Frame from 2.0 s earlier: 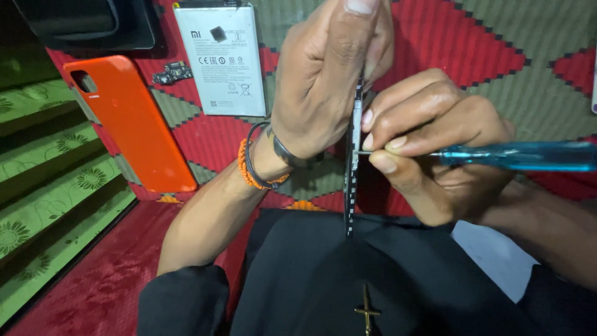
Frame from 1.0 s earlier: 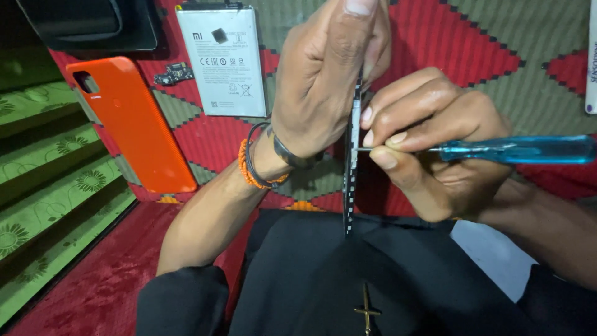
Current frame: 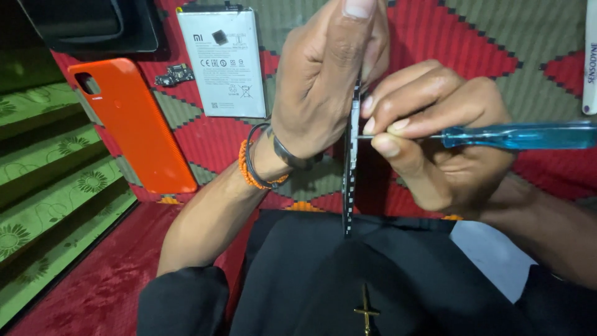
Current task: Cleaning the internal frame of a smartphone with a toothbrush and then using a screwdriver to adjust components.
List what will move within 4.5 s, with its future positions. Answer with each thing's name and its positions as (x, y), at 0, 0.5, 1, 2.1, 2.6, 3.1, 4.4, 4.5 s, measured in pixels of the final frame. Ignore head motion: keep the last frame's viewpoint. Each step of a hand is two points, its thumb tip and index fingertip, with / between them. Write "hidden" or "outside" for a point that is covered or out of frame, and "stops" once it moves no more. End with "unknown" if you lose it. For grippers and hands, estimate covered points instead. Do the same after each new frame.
smartphone internal frame: (354, 133) (356, 134) (357, 133) (347, 149) (346, 154) (342, 153) (329, 162) (329, 162)
blue-handled screwdriver: (485, 137) (494, 122) (495, 112) (471, 146) hidden hidden hidden hidden
white and purple toothbrush: (592, 19) (592, 19) (592, 19) (592, 19) (592, 19) (592, 19) (484, 145) (467, 197)
left hand: (355, 4)/(366, 72) (360, 4)/(369, 71) (362, 2)/(368, 69) (350, 10)/(366, 71) (348, 20)/(358, 75) (346, 20)/(353, 81) (334, 29)/(359, 81) (336, 29)/(355, 82)
right hand: (378, 139)/(391, 147) (388, 115)/(407, 111) (389, 113)/(408, 108) (419, 125)/(402, 111) unknown

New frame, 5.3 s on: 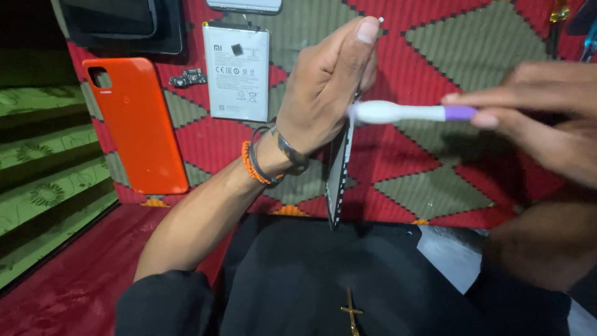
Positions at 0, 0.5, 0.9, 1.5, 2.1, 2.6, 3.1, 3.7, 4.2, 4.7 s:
smartphone internal frame: (344, 140) (341, 142) (345, 143) (343, 143) (344, 141) (346, 142) (347, 142) (336, 145) (351, 163) (389, 95)
white and purple toothbrush: (462, 113) (434, 161) (454, 116) (445, 124) (443, 131) (442, 135) (440, 140) (531, 44) (402, 52) (548, 3)
left hand: (365, 36)/(363, 83) (360, 35)/(361, 84) (364, 39)/(362, 84) (363, 42)/(358, 89) (363, 43)/(361, 89) (365, 43)/(364, 88) (365, 43)/(362, 89) (349, 34)/(347, 82) (361, 54)/(352, 100) (398, 153)/(406, 18)
right hand: (462, 133)/(435, 113) (445, 161)/(417, 139) (456, 131)/(433, 113) (448, 137)/(428, 114) (451, 137)/(429, 115) (454, 142)/(430, 120) (450, 150)/(426, 127) (508, 73)/(478, 64) (368, 107)/(375, 96) (437, 65)/(449, 43)

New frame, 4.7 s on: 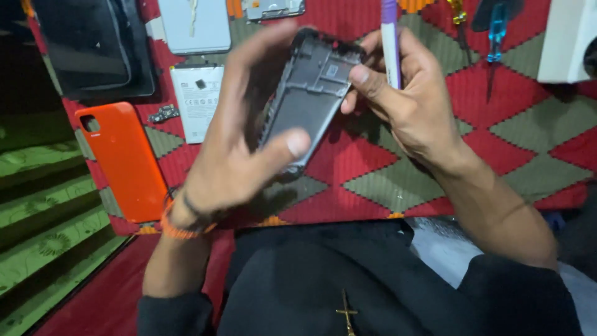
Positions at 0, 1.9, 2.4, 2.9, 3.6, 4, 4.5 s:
smartphone internal frame: (308, 101) (266, 152) (280, 149) (285, 142) stops
white and purple toothbrush: (389, 17) (302, 27) stops
small thin flex cable strip: hidden hidden (325, 133) (311, 147) (320, 155) (320, 154) (319, 150)
left hand: (303, 141)/(289, 43) (252, 159)/(263, 153) (273, 158)/(275, 148) (281, 161)/(272, 144) stops

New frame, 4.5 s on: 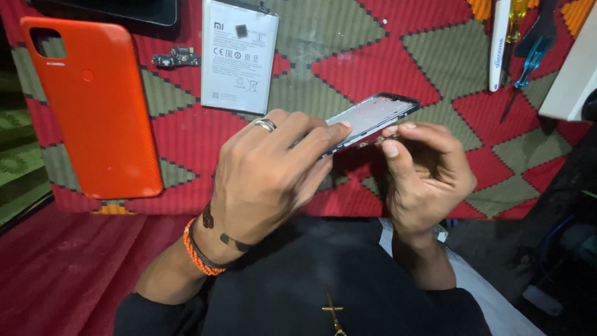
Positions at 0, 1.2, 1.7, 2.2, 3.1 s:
smartphone internal frame: (345, 129) (348, 129) (352, 130) (354, 131) (360, 135)
small thin flex cable strip: (372, 143) (378, 141) (378, 139) (379, 142) (385, 135)
left hand: (330, 145)/(338, 127) (359, 148)/(357, 131) (367, 148)/(359, 135) (366, 146)/(356, 142) (362, 147)/(357, 140)
right hand: (386, 139)/(406, 130) (387, 131)/(393, 136) (386, 129)/(392, 138) (384, 132)/(391, 141) (396, 139)/(398, 134)

